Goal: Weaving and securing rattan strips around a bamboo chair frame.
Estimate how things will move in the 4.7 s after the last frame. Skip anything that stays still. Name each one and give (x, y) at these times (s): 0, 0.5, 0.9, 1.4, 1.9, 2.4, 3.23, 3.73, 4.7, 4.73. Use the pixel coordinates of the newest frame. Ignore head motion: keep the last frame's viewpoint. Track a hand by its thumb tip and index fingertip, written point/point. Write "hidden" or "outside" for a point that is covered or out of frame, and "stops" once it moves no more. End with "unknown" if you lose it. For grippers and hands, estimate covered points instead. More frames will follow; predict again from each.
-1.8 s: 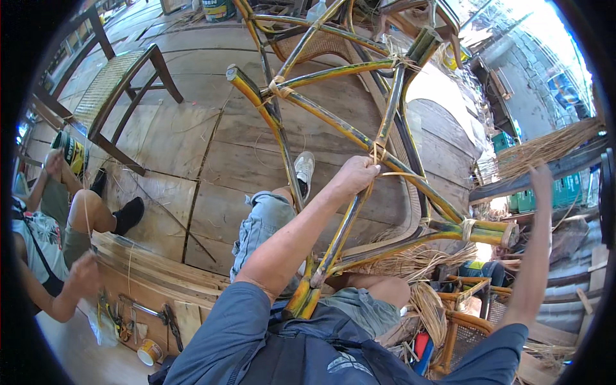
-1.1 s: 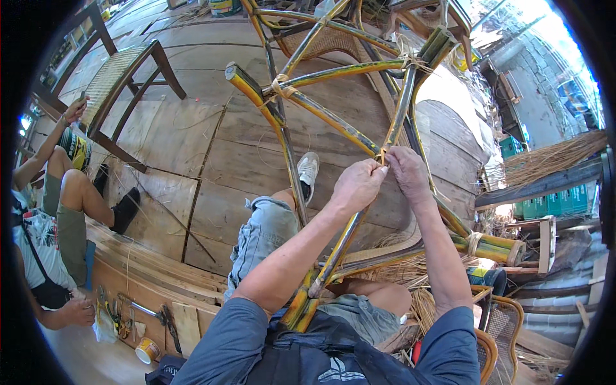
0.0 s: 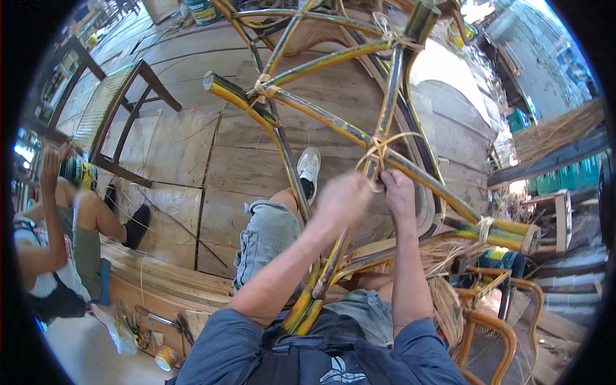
long thin rattan strip: (375, 164) (374, 156) (367, 157) (373, 156) (371, 155) (377, 150) (365, 150) (416, 141) (395, 143) (396, 143)
left hand: (373, 188)/(368, 193) (367, 142)/(368, 152) (359, 158)/(357, 161) (368, 166)/(372, 163) (368, 162)/(369, 152) (368, 158)/(371, 158) (374, 156)/(374, 150) (375, 155)/(374, 153) (381, 157)/(381, 162) (380, 157)/(380, 162)
right hand: (382, 172)/(379, 174) (380, 172)/(376, 180) (375, 165)/(368, 171) (381, 172)/(375, 178) (377, 169)/(370, 177) (373, 155)/(367, 149) (396, 124)/(403, 132) (468, 127)/(468, 125) (407, 120)/(411, 120) (407, 120)/(411, 120)

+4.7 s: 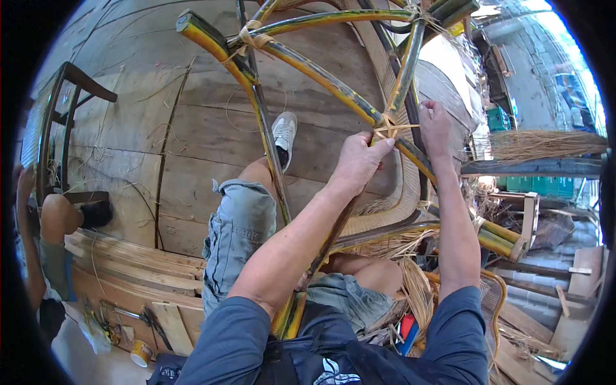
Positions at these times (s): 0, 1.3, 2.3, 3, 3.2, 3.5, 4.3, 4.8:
long thin rattan strip: (404, 126) (439, 136) (383, 147) (418, 132) (413, 114) (414, 55) (393, 46) (398, 115)
left hand: (393, 141)/(390, 146) (376, 117)/(374, 130) (373, 115)/(373, 137) (376, 88)/(347, 88) (368, 80)/(351, 86) (398, 78)/(397, 72) (370, 78)/(365, 75) (354, 105)/(350, 105)
right hand: (423, 105)/(425, 105) (410, 180)/(418, 166) (329, 166)/(330, 170) (390, 96)/(376, 90) (380, 92)/(368, 87) (377, 99)/(367, 96) (381, 108)/(374, 103) (388, 118)/(384, 113)

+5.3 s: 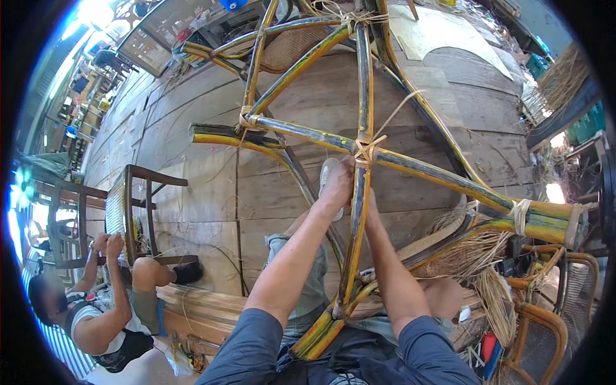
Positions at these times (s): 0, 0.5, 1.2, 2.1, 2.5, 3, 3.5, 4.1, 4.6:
long thin rattan strip: (390, 117) (429, 205) (406, 318) (384, 208) (404, 205) (399, 187) (391, 132) (355, 73) (347, 74)
left hand: (357, 163)/(361, 167) (358, 163)/(356, 174) (359, 169)/(360, 177) (360, 142)/(370, 151) (362, 142)/(372, 152) (361, 155)/(360, 169) (350, 89)/(350, 99) (362, 115)/(363, 103) (359, 116)/(358, 104)
right hand: (353, 185)/(348, 188) (356, 253)/(357, 252) (471, 280)/(474, 275) (384, 257)/(378, 244) (400, 243)/(395, 237) (399, 190)/(397, 198) (375, 123)/(364, 120) (411, 151)/(400, 158) (408, 143)/(402, 136)

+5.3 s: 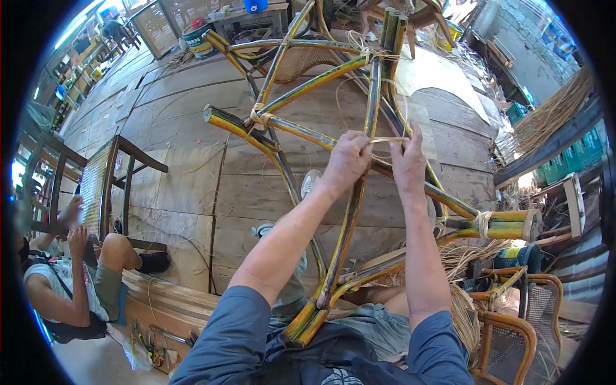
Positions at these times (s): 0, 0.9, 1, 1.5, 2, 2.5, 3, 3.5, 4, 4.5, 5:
long thin rattan strip: (387, 140) (456, 226) (459, 233) (448, 249) (418, 233) (374, 178) (377, 174) (383, 169) (390, 171) (378, 179) (376, 177)
left hand: (373, 151)/(373, 144) (374, 140)/(366, 141) (371, 141)/(363, 142) (368, 121)/(363, 130) (355, 147)/(371, 152) (359, 151)/(369, 166) (365, 143)/(371, 154) (369, 141)/(376, 151) (377, 144)/(381, 151) (354, 141)/(374, 150) (361, 143)/(368, 149)
right hand: (398, 141)/(413, 125) (556, 344)/(567, 324) unknown

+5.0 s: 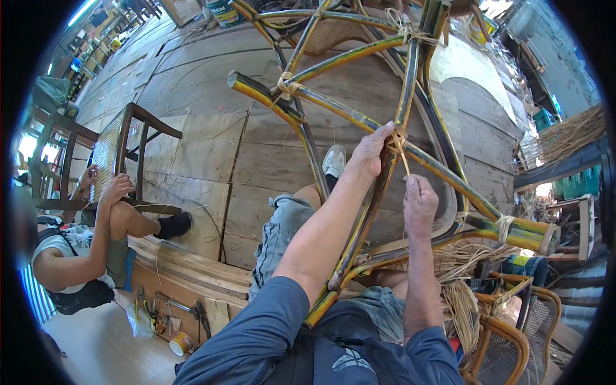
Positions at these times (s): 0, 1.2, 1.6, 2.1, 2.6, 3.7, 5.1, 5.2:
bamboo chair frame: (396, 138) (405, 139) (412, 141) (412, 142) (406, 143) (398, 145) (411, 146) (411, 146)
long thin rattan strip: (404, 162) (416, 220) (426, 221) (426, 223) (417, 201) (395, 137) (406, 108) (404, 98)
left hand: (391, 124)/(397, 131) (393, 161)/(399, 156) (394, 159)/(400, 147) (398, 159)/(401, 149) (385, 155)/(376, 138) (389, 134)/(391, 123) (402, 101)/(403, 113) (407, 108)/(407, 120)
right hand: (412, 179)/(405, 181) (432, 280)/(440, 278) (438, 274)/(443, 273) (438, 274)/(441, 275) (429, 245)/(432, 241) (404, 149)/(405, 159) (399, 77)/(406, 89) (400, 61)/(404, 77)

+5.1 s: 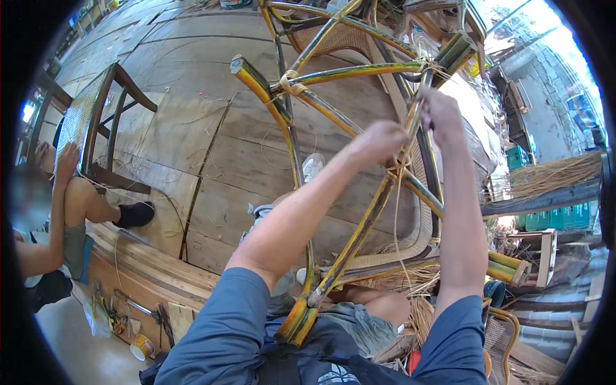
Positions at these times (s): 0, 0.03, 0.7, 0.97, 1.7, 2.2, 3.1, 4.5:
bamboo chair frame: (398, 167) (398, 167) (398, 167) (398, 167) (398, 167) (393, 168) (375, 163) (395, 163)
long thin rattan strip: (409, 135) (410, 125) (396, 82) (435, 90) (379, 133) (352, 155) (397, 165) (406, 167)
left hand: (408, 128)/(405, 139) (411, 136)/(407, 146) (388, 15)/(394, 27) (436, 128)/(431, 141) (385, 112)/(385, 130) (388, 161)/(397, 166) (379, 155)/(389, 166) (390, 178)/(390, 171)
right hand: (411, 103)/(412, 115) (418, 89)/(416, 104) (405, 121)/(404, 134) (456, 16)/(449, 32) unknown

